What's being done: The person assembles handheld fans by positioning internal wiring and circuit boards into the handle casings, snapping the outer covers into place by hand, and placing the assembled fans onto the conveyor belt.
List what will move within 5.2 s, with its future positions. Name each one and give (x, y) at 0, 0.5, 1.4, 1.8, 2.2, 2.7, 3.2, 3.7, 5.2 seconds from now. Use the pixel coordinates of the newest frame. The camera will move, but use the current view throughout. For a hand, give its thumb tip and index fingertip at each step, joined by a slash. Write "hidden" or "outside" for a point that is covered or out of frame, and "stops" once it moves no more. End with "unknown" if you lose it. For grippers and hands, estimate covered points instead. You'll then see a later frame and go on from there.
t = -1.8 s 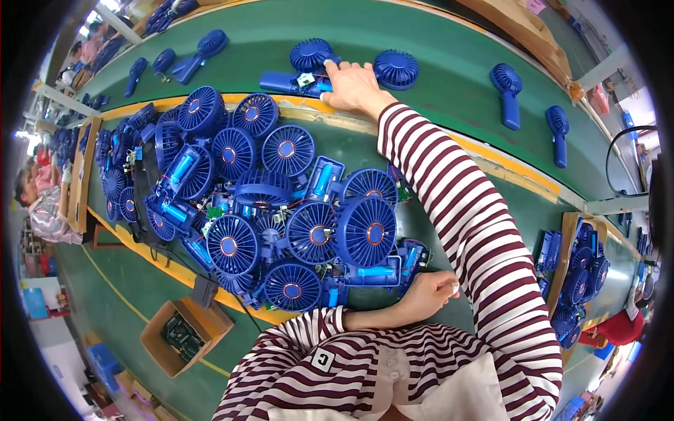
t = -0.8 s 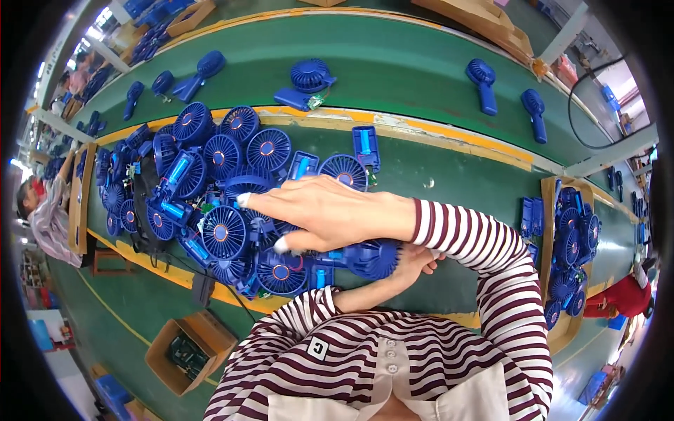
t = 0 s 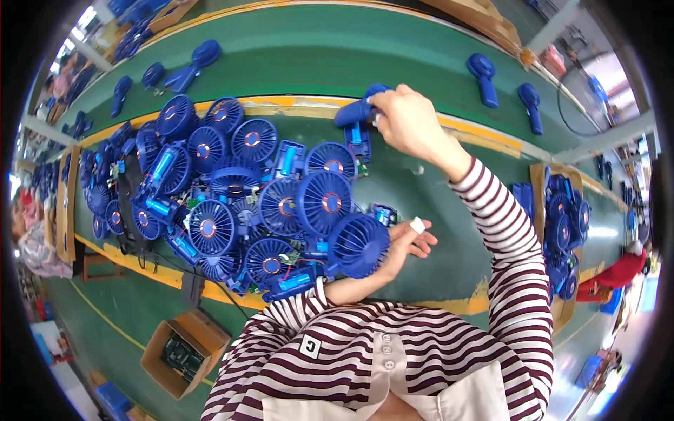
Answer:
blue fan head with wired circuit board: (379, 97) (480, 224) (497, 211) (498, 212) (508, 223) (491, 244) (489, 230) (474, 222) (464, 216)
blue handle casing with battery: (353, 113) (447, 241) (454, 244) (461, 260) (451, 257) (439, 262) (438, 257) (439, 260) (435, 265)
left hand: (418, 224)/(429, 226) (425, 241)/(445, 228) (430, 252)/(445, 241) (442, 261)/(457, 239) (437, 262)/(436, 243) (445, 250)/(440, 252) (440, 257)/(440, 241) (443, 253)/(444, 243) (442, 237)/(438, 245)
right hand: (387, 120)/(378, 108) (453, 271)/(455, 258) (502, 219)/(488, 201) (506, 224)/(491, 209) (517, 238)/(493, 221) (503, 257)/(479, 242) (492, 247)/(478, 233) (472, 236)/(467, 220) (457, 272)/(461, 266)

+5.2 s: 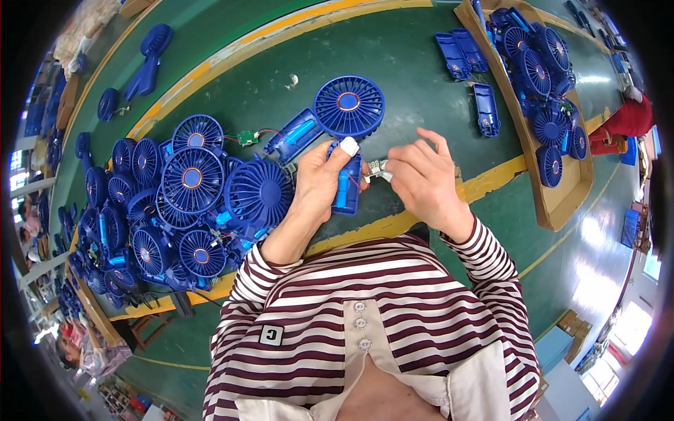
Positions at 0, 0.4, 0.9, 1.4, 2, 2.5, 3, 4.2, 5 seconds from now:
blue fan head with wired circuit board: (349, 107) (350, 100) (353, 107) (354, 109) (354, 110) (351, 112) (354, 114) (320, 102) (330, 107)
blue handle casing with battery: (347, 183) (357, 172) (363, 183) (369, 187) (368, 189) (367, 189) (370, 189) (360, 154) (366, 173)
left hand: (352, 142)/(357, 153) (349, 142)/(363, 143) (350, 150)/(364, 150) (350, 146)/(365, 150) (351, 145)/(364, 152) (363, 157)/(372, 157) (366, 161)/(373, 162) (350, 142)/(358, 134) (351, 153)/(358, 143)
right hand: (395, 176)/(392, 167) (375, 185)/(377, 181) (379, 174)/(377, 168) (390, 157)/(385, 148) (388, 165)/(379, 151) (384, 174)/(376, 156) (383, 175)/(376, 160) (373, 185)/(375, 175) (386, 176)/(379, 150)

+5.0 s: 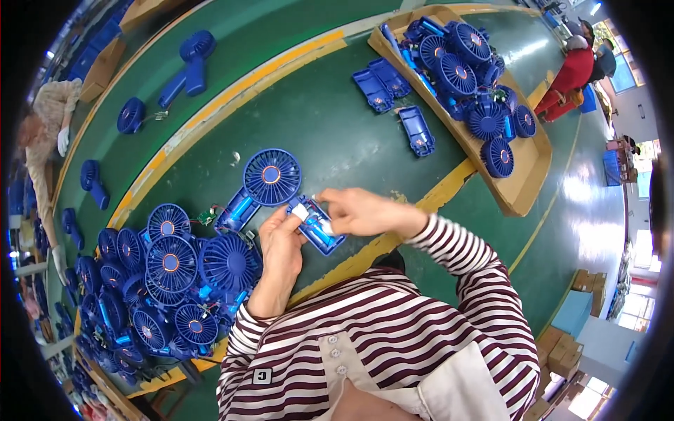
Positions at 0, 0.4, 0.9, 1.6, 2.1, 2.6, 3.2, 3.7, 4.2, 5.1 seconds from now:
blue fan head with wired circuit board: (272, 176) (269, 180) (279, 177) (284, 181) (284, 180) (283, 180) (282, 180) (271, 176) (279, 179) (184, 66)
blue handle casing with battery: (317, 226) (313, 229) (319, 231) (325, 238) (313, 216) (319, 229) (322, 230) (325, 228) (331, 230) (206, 76)
blue handle cover: (373, 91) (382, 74) (352, 127) (339, 188) (333, 246) (318, 230) (321, 231) (324, 228) (330, 230) (206, 76)
left hand: (300, 212)/(305, 201) (295, 213)/(302, 205) (301, 214)/(309, 207) (305, 219)/(313, 212) (287, 208)/(310, 205) (281, 205)/(306, 203) (304, 208)/(315, 205) (300, 213)/(310, 197) (316, 221)/(315, 199) (317, 215)/(323, 209)
right hand: (334, 225)/(324, 202) (359, 83)/(361, 75) (361, 139)/(378, 111) (364, 198)/(342, 175) (339, 265)/(338, 226) (323, 245)/(321, 209) (320, 251)/(322, 215) (316, 238)/(315, 226) (323, 238)/(320, 228) (199, 80)/(209, 59)

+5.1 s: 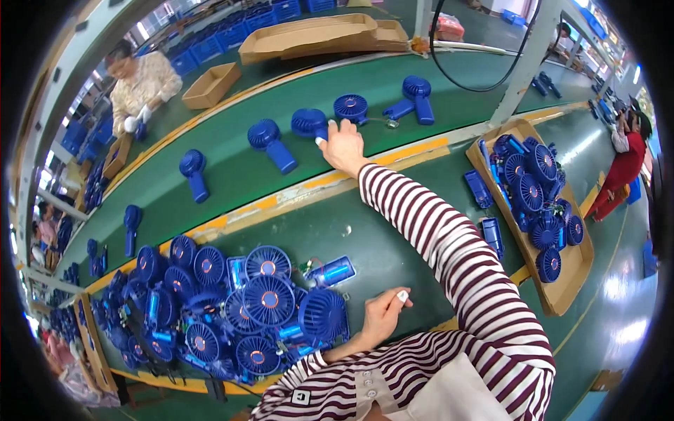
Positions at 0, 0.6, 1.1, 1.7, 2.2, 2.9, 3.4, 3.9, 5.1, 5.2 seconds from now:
blue fan head with wired circuit board: (309, 123) (332, 114) (332, 114) (332, 114) hidden hidden hidden hidden hidden hidden
blue handle casing with battery: (329, 141) (360, 137) (360, 137) (360, 137) (360, 137) hidden hidden hidden hidden hidden
blue fan head with wired circuit board: (351, 108) (360, 108) (473, 219) (490, 240) (465, 236) (411, 257) (399, 253) (409, 261) (379, 248) (380, 249)
blue handle casing with battery: (399, 109) (399, 109) (404, 212) (451, 324) (401, 309) (399, 308) (394, 310) (399, 320) (391, 298) (391, 298)
blue handle cover: (329, 141) (360, 137) (360, 137) (360, 137) (360, 137) hidden hidden hidden hidden hidden
left hand: (403, 293)/(408, 288) (407, 293)/(409, 291) (409, 295)/(411, 292) (452, 336)/(459, 312) (394, 289)/(410, 293) (414, 303)/(407, 289) (398, 284)/(399, 287) (402, 293)/(408, 289) (380, 278)/(392, 277) (382, 278)/(394, 276)
right hand: (323, 142)/(335, 127) (358, 107)/(375, 105) (478, 222)/(476, 209) (503, 242)/(487, 229) (488, 232)/(451, 230) (423, 249)/(409, 246) (417, 247)/(407, 245) (409, 307)/(406, 298) (401, 311)/(405, 310) (403, 309)/(406, 307)

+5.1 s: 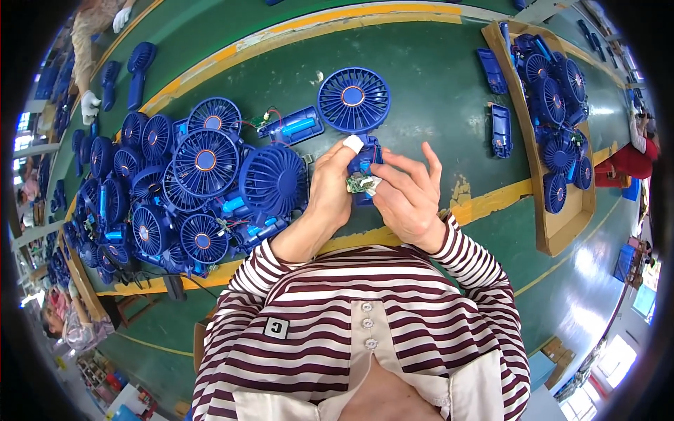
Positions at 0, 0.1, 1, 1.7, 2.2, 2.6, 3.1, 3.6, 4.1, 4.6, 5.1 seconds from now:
blue fan head with wired circuit board: (354, 100) (355, 101) (366, 113) (365, 115) (365, 116) (364, 115) (364, 115) (365, 114) (370, 113) (369, 113) (368, 121)
blue handle casing with battery: (364, 168) (365, 168) (374, 189) (376, 192) (376, 193) (376, 193) (373, 192) (375, 190) (378, 190) (375, 188) (376, 195)
left hand: (353, 141)/(369, 141) (356, 141)/(372, 141) (358, 142)/(373, 150) (361, 145)/(373, 155) (361, 153)/(373, 159) (360, 154)/(373, 159) (371, 161)/(382, 163) (369, 160)/(380, 159) (376, 178)/(382, 162) (376, 177)/(381, 162) (370, 171)/(379, 162)
right hand: (378, 188)/(382, 187) (379, 186)/(384, 185) (400, 162)/(390, 151) (398, 170)/(387, 155) (398, 173)/(387, 159) (395, 175)/(388, 160) (389, 183)/(386, 170) (389, 174)/(391, 167) (391, 173)/(392, 164) (392, 174)/(392, 167) (390, 175)/(393, 171)

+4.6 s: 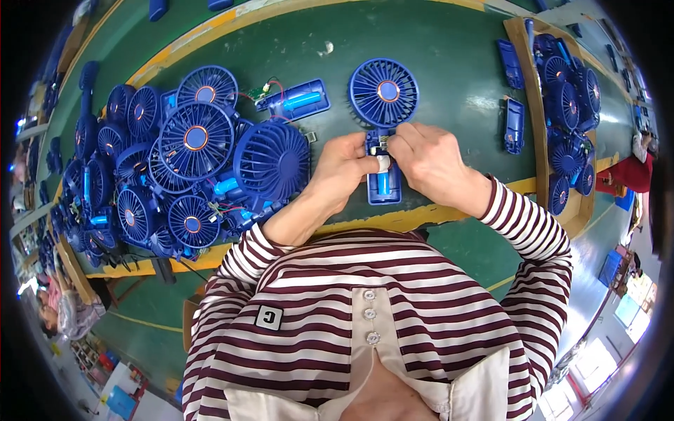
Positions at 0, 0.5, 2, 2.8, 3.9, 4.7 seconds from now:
blue fan head with wired circuit board: (383, 93) (382, 101) (379, 103) (381, 101) (374, 92) (370, 81)
blue handle casing with battery: (383, 174) (383, 181) (397, 179) (395, 175) (398, 172) (405, 154)
blue handle cover: (513, 125) (513, 125) (445, 146) (395, 176) (399, 173) (405, 154)
left hand: (385, 162)/(391, 146) (378, 155)/(389, 146) (391, 153)/(399, 148) (389, 137)/(401, 143) (392, 145)/(400, 141) (383, 137)/(389, 121)
right hand: (403, 160)/(403, 153) (400, 162)/(405, 157) (438, 165)/(461, 130) (390, 192)/(414, 151) (385, 174)/(382, 163) (393, 155)/(392, 141)

